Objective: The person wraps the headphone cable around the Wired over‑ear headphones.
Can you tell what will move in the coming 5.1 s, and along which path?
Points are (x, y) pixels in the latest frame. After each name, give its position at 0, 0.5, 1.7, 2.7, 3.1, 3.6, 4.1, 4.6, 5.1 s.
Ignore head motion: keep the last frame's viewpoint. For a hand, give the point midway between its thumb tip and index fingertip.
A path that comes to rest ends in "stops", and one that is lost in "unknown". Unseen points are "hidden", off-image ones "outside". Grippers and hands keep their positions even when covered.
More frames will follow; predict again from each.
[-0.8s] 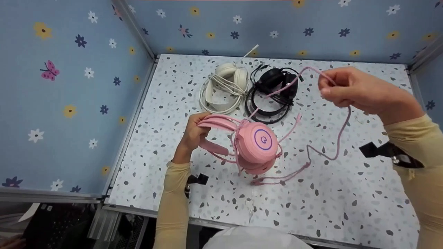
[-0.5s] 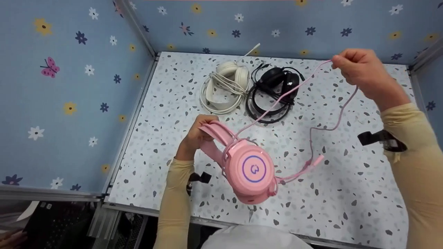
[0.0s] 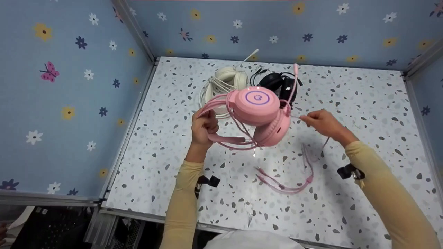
pink wired over-ear headphones: (251, 118) (257, 97) (272, 131) (273, 167) (268, 126) (265, 100) (266, 105) (277, 123) (277, 141)
left hand: (208, 115) (214, 101) (236, 116) (236, 134) (230, 111) (225, 102) (228, 102) (240, 109) (237, 120)
right hand: (301, 117) (290, 145) (312, 113) (318, 100) (292, 121) (285, 134) (294, 136) (298, 122) (286, 125)

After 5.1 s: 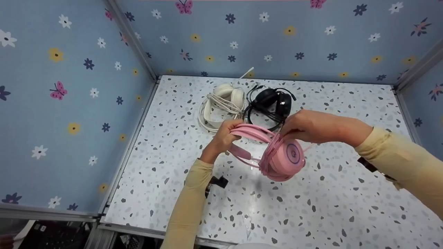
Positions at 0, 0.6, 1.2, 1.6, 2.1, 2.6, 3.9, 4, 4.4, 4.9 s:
pink wired over-ear headphones: (271, 152) (266, 159) (262, 175) (260, 173) (264, 155) (271, 148) (302, 112) (310, 110) (331, 110) (331, 109)
left hand: (233, 133) (227, 136) (235, 143) (241, 139) (233, 139) (237, 142) (263, 120) (275, 119) (298, 119) (286, 135)
right hand: (278, 136) (273, 142) (276, 152) (276, 147) (271, 127) unknown

